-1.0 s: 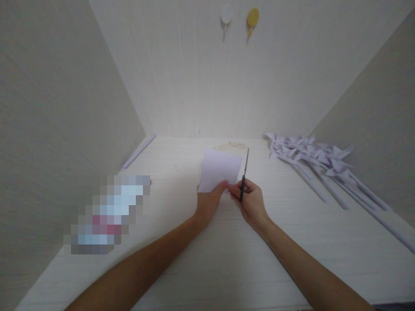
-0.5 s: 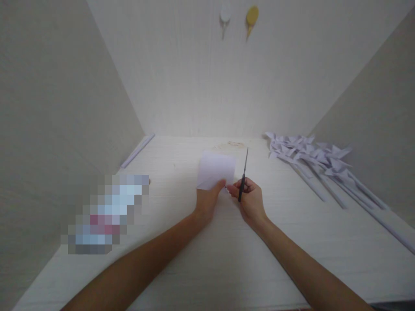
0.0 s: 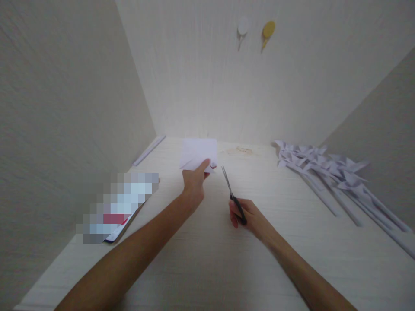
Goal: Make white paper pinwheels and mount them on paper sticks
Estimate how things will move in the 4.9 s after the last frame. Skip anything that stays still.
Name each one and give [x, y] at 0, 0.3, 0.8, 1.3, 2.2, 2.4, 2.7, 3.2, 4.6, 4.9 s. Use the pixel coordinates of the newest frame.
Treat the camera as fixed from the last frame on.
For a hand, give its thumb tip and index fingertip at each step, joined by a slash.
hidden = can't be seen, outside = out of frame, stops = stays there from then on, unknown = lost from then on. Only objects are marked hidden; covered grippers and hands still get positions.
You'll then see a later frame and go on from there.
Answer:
left hand: [211, 159]/[204, 155] [212, 161]/[207, 158] [212, 164]/[206, 161] [213, 165]/[208, 161] [213, 165]/[208, 162] [213, 165]/[208, 162] [213, 165]/[208, 163] [212, 165]/[208, 163] stops
right hand: [227, 202]/[235, 220] [224, 205]/[236, 222] [223, 205]/[235, 223] [224, 204]/[235, 223] [225, 204]/[236, 223] [224, 205]/[235, 224] [224, 205]/[237, 222] [224, 205]/[237, 222] [220, 206]/[231, 224] [220, 206]/[231, 224]

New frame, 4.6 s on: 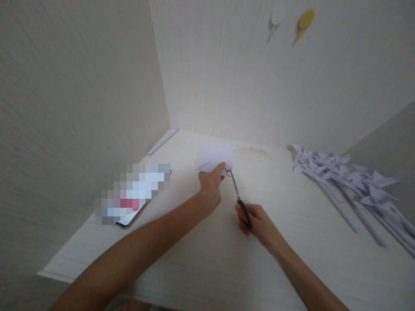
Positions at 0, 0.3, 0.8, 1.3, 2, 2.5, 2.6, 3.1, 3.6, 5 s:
white paper square with diagonal cuts: [215, 156] [214, 156] [215, 157] [227, 160] [237, 174] [235, 176] [235, 176] [233, 174] stops
black-handled scissors: [239, 200] [239, 200] [240, 200] [266, 188] [277, 192] [274, 194] [273, 194] [273, 194] [273, 194] [271, 190]
left hand: [225, 163]/[219, 160] [225, 163]/[219, 161] [226, 163]/[220, 161] [236, 169]/[228, 163] [246, 184]/[240, 177] [244, 185]/[239, 180] [244, 184]/[239, 179] [242, 183]/[237, 179] [244, 184]/[239, 180] [240, 182]/[235, 177]
right hand: [232, 205]/[242, 225] [233, 205]/[242, 225] [233, 205]/[242, 224] [246, 195]/[248, 202] [250, 193]/[256, 194] stops

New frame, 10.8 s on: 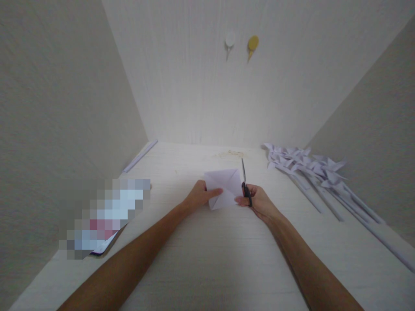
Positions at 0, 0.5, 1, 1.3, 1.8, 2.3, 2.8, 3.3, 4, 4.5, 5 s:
white paper square with diagonal cuts: [224, 187] [223, 182] [218, 177] [215, 175] [216, 176] [216, 177] [219, 181] [216, 176] [218, 178] stops
black-handled scissors: [246, 186] [254, 179] [243, 185] [240, 187] [239, 188] [240, 189] stops
left hand: [223, 192]/[224, 189] [223, 189]/[222, 183] [224, 184]/[221, 180] [221, 182]/[218, 176] [225, 185]/[223, 180] [221, 183]/[218, 185] [223, 184]/[220, 186] [220, 182]/[217, 181] [222, 184]/[220, 184] stops
right hand: [234, 201]/[245, 197] [236, 190]/[247, 190] [228, 191]/[236, 194] [226, 193]/[235, 197] [224, 198]/[233, 199] [223, 199]/[231, 197] [226, 194]/[233, 197] [223, 200]/[232, 196] [224, 196]/[233, 196] [227, 193]/[234, 196] [227, 193]/[235, 196]

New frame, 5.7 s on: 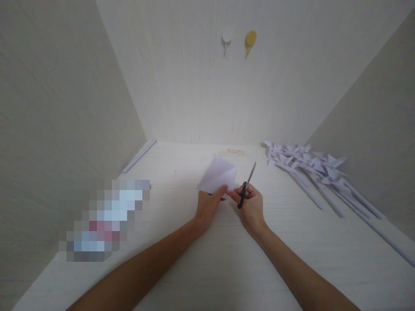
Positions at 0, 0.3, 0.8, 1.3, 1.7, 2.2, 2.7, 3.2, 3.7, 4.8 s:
white paper square with diagonal cuts: [219, 175] [215, 174] [194, 157] [197, 156] [196, 157] [196, 156] [196, 157] [196, 158] [196, 157] [194, 161]
black-handled scissors: [246, 186] [243, 185] [226, 199] [225, 202] [225, 201] [224, 200] [225, 201] stops
left hand: [227, 185]/[224, 183] [225, 185]/[224, 181] [209, 164]/[207, 164] [211, 165]/[209, 165] [211, 165]/[210, 165] [211, 166]/[210, 164] [211, 166]/[209, 164] [211, 166]/[209, 164] [212, 165]/[210, 165] [209, 167]/[208, 167]
right hand: [229, 191]/[238, 194] [228, 191]/[236, 193] [218, 205]/[225, 225] [217, 208]/[228, 229] [216, 207]/[228, 227] stops

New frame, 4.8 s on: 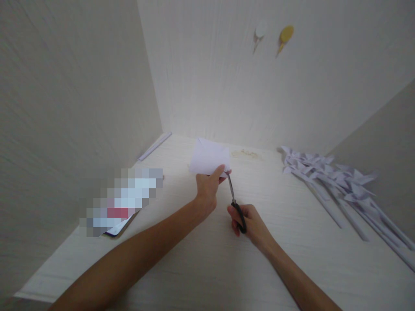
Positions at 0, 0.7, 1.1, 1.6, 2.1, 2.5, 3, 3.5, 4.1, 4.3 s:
white paper square with diagonal cuts: [210, 157] [210, 156] [211, 156] [210, 156] [210, 155] [231, 173] stops
black-handled scissors: [235, 204] [235, 204] [235, 203] [235, 203] [240, 202] [262, 190] [260, 192] [261, 192] [263, 190] [259, 192]
left hand: [226, 165]/[223, 165] [226, 165]/[223, 164] [226, 165]/[223, 164] [226, 165]/[223, 165] [225, 163]/[223, 163] [243, 187]/[241, 186] [240, 185]/[238, 189] [241, 185]/[240, 189] [240, 186]/[238, 183] [242, 187]/[239, 188]
right hand: [226, 206]/[235, 229] [226, 207]/[235, 229] [227, 207]/[235, 229] [226, 207]/[238, 230] [228, 205]/[235, 226] [249, 189]/[245, 197] [241, 196]/[241, 198] [240, 194]/[241, 197] [246, 189]/[245, 199] [241, 193]/[241, 201]

